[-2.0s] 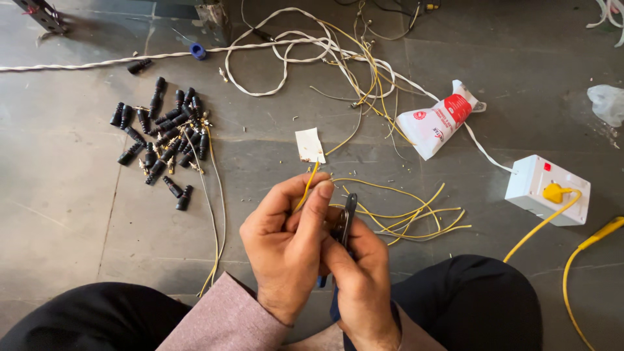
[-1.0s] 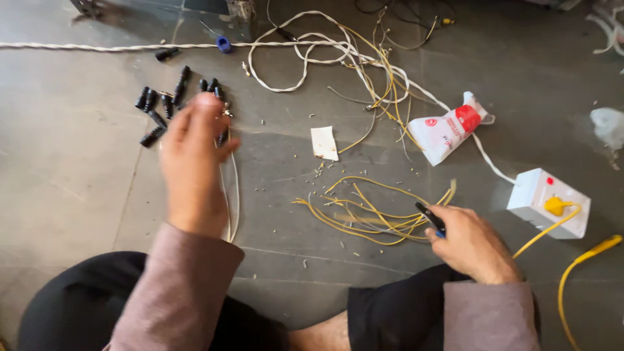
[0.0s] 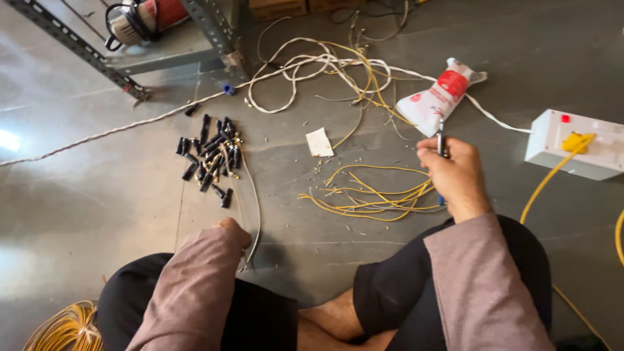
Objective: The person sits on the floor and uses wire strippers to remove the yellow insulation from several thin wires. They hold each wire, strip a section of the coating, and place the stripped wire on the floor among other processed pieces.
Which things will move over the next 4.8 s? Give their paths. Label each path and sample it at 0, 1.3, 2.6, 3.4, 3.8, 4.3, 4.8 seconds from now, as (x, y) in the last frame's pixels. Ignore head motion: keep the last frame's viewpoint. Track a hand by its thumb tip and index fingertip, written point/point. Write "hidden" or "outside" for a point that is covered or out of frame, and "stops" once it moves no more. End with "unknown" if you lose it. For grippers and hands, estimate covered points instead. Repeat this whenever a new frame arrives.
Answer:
blue-handled wire strippers: (441, 151) (308, 229) (287, 246) (288, 243) (289, 192) (279, 140) (276, 138)
thin yellow wire: (242, 205) (253, 201) (251, 200) (253, 198) (246, 150) (242, 99) (243, 98)
left hand: (246, 238)/(237, 240) (273, 217)/(280, 221) (265, 209)/(269, 216) (267, 209)/(270, 216) (262, 157)/(266, 166) (249, 104)/(255, 115) (243, 99)/(249, 111)
right hand: (422, 152)/(419, 148) (283, 231)/(289, 233) (278, 260)/(269, 244) (280, 258)/(271, 246) (279, 206)/(272, 197) (269, 149)/(263, 144) (267, 147)/(259, 140)

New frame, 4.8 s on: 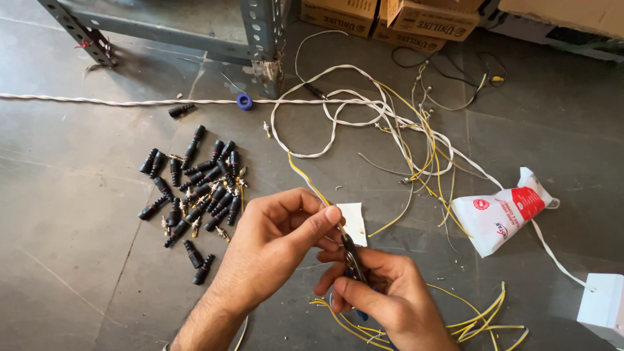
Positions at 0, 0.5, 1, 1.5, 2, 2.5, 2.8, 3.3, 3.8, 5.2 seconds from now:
blue-handled wire strippers: (355, 269) (354, 274) (352, 273) (334, 273) (329, 291) (323, 317) (338, 314) (323, 321) (306, 340) outside
thin yellow wire: (315, 189) (314, 190) (314, 190) (297, 195) (132, 190) (1, 256) (135, 152) (148, 183) (149, 195) (269, 248)
left hand: (333, 213)/(333, 228) (335, 217)/(333, 231) (337, 219)/(327, 225) (317, 212)/(314, 219) (160, 187)/(173, 202) (34, 328)/(79, 340) outside outside outside (275, 328)/(267, 334)
right hand: (341, 285)/(322, 257) (338, 289)/(321, 263) (336, 291)/(318, 263) (322, 299)/(312, 273) (294, 313)/(288, 261) (277, 342)/(275, 265) (301, 346)/(298, 258) outside/(286, 269) outside/(263, 302) outside/(287, 327)

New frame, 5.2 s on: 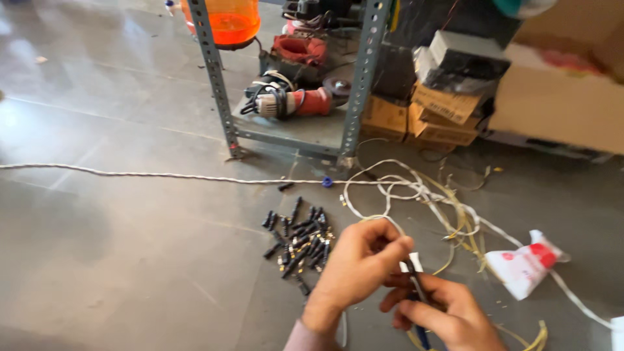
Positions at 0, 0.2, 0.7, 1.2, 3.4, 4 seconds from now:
blue-handled wire strippers: (417, 291) (422, 309) (423, 319) (414, 327) hidden (447, 336)
thin yellow wire: (392, 223) (407, 244) (413, 262) (407, 265) hidden (428, 273)
left hand: (411, 241)/(403, 251) (422, 262)/(412, 270) (439, 291)/(427, 298) (434, 295)/(426, 307) (427, 314)/(415, 311) (442, 294)/(433, 303)
right hand: (408, 303)/(391, 282) (413, 320)/(400, 302) (400, 323)/(392, 303) (396, 329)/(389, 312) (401, 324)/(390, 312) (432, 338)/(419, 322)

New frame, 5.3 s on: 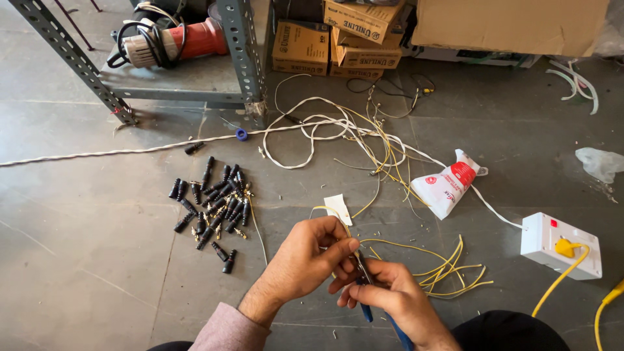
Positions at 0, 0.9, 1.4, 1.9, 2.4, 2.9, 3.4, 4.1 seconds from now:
right hand: (356, 290)/(339, 281) (351, 284)/(338, 273) (356, 280)/(347, 270) (353, 291)/(338, 286) (351, 292)/(335, 283) (348, 292)/(334, 281) (357, 297)/(340, 280) (353, 291)/(346, 275)

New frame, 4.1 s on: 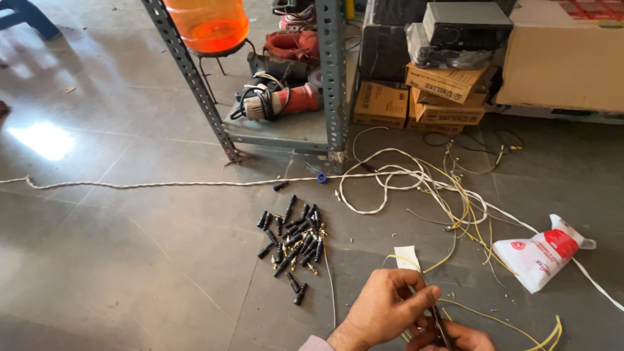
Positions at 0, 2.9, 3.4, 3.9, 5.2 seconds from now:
blue-handled wire strippers: (443, 331) hidden (443, 320) (446, 318) (468, 304)
thin yellow wire: (413, 265) (419, 264) (425, 268) (428, 268) hidden
left hand: (435, 292)/(425, 308) (429, 295)/(426, 297) (443, 303)/(436, 313) (447, 308)/(438, 320) outside/(448, 337)

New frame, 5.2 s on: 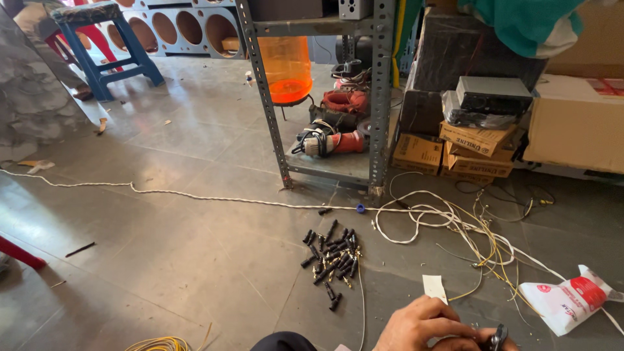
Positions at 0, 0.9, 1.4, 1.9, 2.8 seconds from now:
blue-handled wire strippers: (497, 341) outside outside outside outside
left hand: (472, 347)/(468, 333) (456, 321)/(448, 309) (460, 334)/(458, 327) (460, 323)/(462, 319) (467, 330)/(469, 325)
right hand: (475, 331)/(467, 329) (454, 341)/(457, 342) (487, 339)/(483, 342) (455, 350)/outside outside/(454, 349)

